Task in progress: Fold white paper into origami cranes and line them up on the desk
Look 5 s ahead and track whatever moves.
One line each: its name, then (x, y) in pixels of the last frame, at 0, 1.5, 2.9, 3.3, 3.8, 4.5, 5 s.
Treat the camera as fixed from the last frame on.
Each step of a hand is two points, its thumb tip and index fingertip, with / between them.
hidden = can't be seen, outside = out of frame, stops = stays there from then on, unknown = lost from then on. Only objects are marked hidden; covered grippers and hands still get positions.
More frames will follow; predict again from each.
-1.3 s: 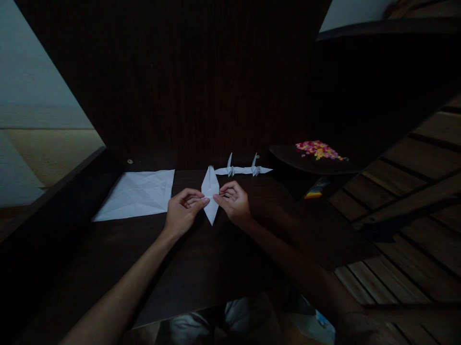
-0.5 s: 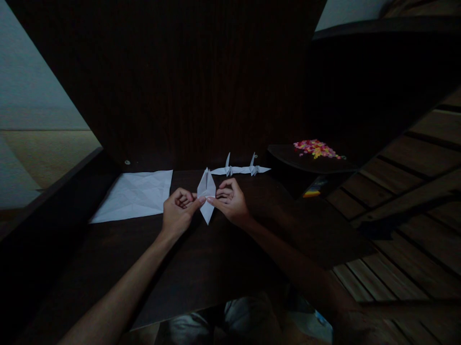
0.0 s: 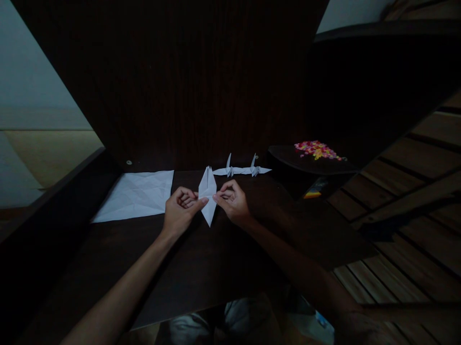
left hand: (208, 201)/(193, 198) (208, 201)/(202, 190) (206, 198)/(198, 181) (205, 199)/(202, 182) (205, 199)/(205, 194) (204, 199)/(207, 194) (202, 194)/(206, 188)
right hand: (213, 197)/(223, 192) (213, 198)/(221, 185) (212, 200)/(213, 183) (214, 198)/(218, 191) (213, 199)/(214, 188) (216, 198)/(212, 194) (217, 198)/(210, 197)

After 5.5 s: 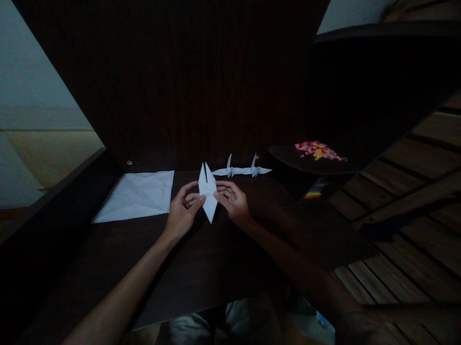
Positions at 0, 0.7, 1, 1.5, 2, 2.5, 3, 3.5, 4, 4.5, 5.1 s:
white folded paper crane: (207, 193) (208, 195) (208, 196) (209, 199) (208, 199) (208, 198) (211, 193) (212, 192) (210, 193) (210, 203) (206, 211)
left hand: (207, 198)/(199, 183) (210, 199)/(208, 199) (209, 200)/(207, 201) (210, 202)/(206, 204) (210, 203)/(206, 205) (208, 200)/(206, 203) (203, 202)/(204, 192) (204, 200)/(201, 192) (198, 195)/(204, 188) (210, 202)/(208, 199) (210, 210)/(211, 204)
right hand: (215, 195)/(216, 185) (214, 199)/(219, 190) (210, 198)/(213, 199) (211, 201)/(214, 206) (211, 201)/(216, 207) (213, 198)/(214, 205) (216, 192)/(214, 198) (219, 190)/(216, 195) (217, 192)/(214, 196) (221, 190)/(217, 195) (214, 200)/(212, 198)

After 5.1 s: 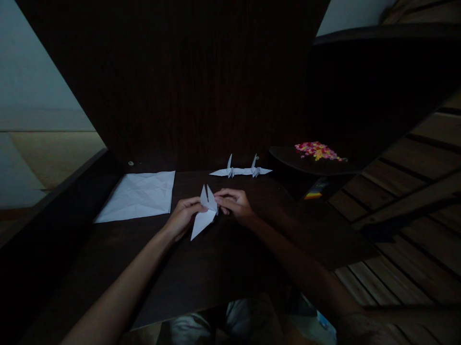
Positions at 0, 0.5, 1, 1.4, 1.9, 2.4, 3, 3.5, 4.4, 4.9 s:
white folded paper crane: (207, 211) (208, 211) (208, 208) (207, 209) (211, 211) (210, 216) (212, 208) stops
left hand: (210, 210)/(212, 204) (213, 208)/(213, 203) (213, 203)/(213, 201) (211, 202)/(214, 199) (214, 207)/(216, 204) (217, 215)/(219, 211) (211, 201)/(215, 202) (210, 201)/(214, 199) (216, 213)/(211, 188) (214, 207)/(212, 193)

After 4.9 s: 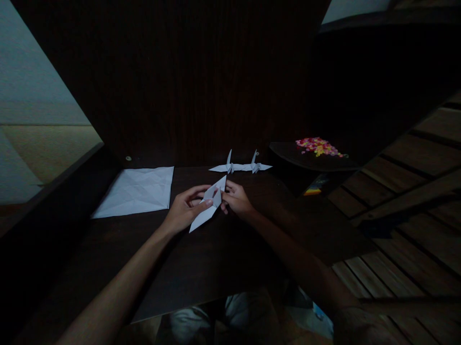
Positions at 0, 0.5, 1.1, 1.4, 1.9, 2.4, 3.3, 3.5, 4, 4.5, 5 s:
white folded paper crane: (211, 203) (210, 203) (208, 217) (208, 218) (210, 223) (208, 214) (207, 212) (206, 212) (203, 208) stops
left hand: (213, 203)/(211, 189) (211, 200)/(209, 197) (215, 212)/(218, 209) (217, 215)/(217, 212) (218, 220)/(217, 220) (215, 209)/(213, 210) (214, 207)/(213, 207) (215, 207)/(213, 208) (211, 200)/(208, 205) (208, 199)/(208, 197) (210, 199)/(209, 200)
right hand: (214, 189)/(218, 189) (216, 193)/(215, 193) (217, 201)/(212, 200) (218, 204)/(215, 202) (220, 205)/(218, 204) (218, 209)/(219, 200) (216, 204)/(215, 204) (216, 204)/(215, 204) (216, 199)/(220, 200) (215, 190)/(219, 198) (211, 194)/(216, 197)

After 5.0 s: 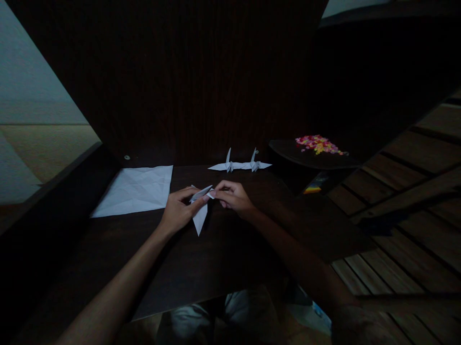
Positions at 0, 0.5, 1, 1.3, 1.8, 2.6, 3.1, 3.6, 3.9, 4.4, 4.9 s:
white folded paper crane: (202, 204) (202, 207) (200, 204) (199, 202) (200, 204) (198, 205) (197, 205) (197, 208) (202, 206) (204, 204) (211, 195)
left hand: (209, 197)/(208, 198) (211, 200)/(210, 197) (209, 195)/(209, 195) (206, 193)/(207, 192) (207, 194)/(207, 192) (204, 190)/(203, 192) (204, 190)/(203, 191) (206, 193)/(206, 193) (206, 192)/(206, 194) (209, 199)/(205, 189) (207, 195)/(198, 184)
right hand: (210, 193)/(215, 195) (211, 194)/(212, 191) (213, 189)/(212, 193) (212, 191)/(214, 195) (211, 189)/(212, 196) (211, 196)/(210, 198) (211, 195)/(211, 197) (208, 198)/(210, 199) (212, 194)/(213, 197) (211, 193)/(212, 194) (220, 186)/(215, 186)

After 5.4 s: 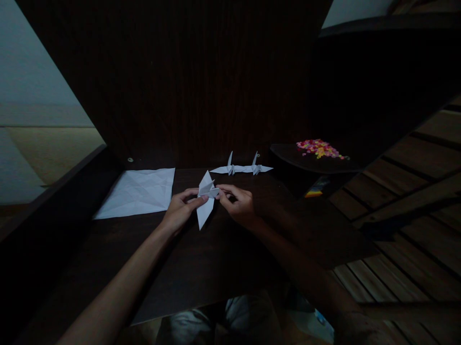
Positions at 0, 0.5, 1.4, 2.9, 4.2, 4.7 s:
white folded paper crane: (207, 196) (205, 196) (213, 200) (217, 200) (218, 206) (218, 205)
left hand: (210, 198)/(208, 193) (208, 196)/(205, 193) (210, 204)/(203, 186) (214, 207)/(213, 191) stops
right hand: (220, 194)/(215, 188) (219, 192)/(217, 192) (213, 201)/(215, 203) (219, 190)/(222, 198) (217, 196)/(219, 199) (220, 190)/(222, 197)

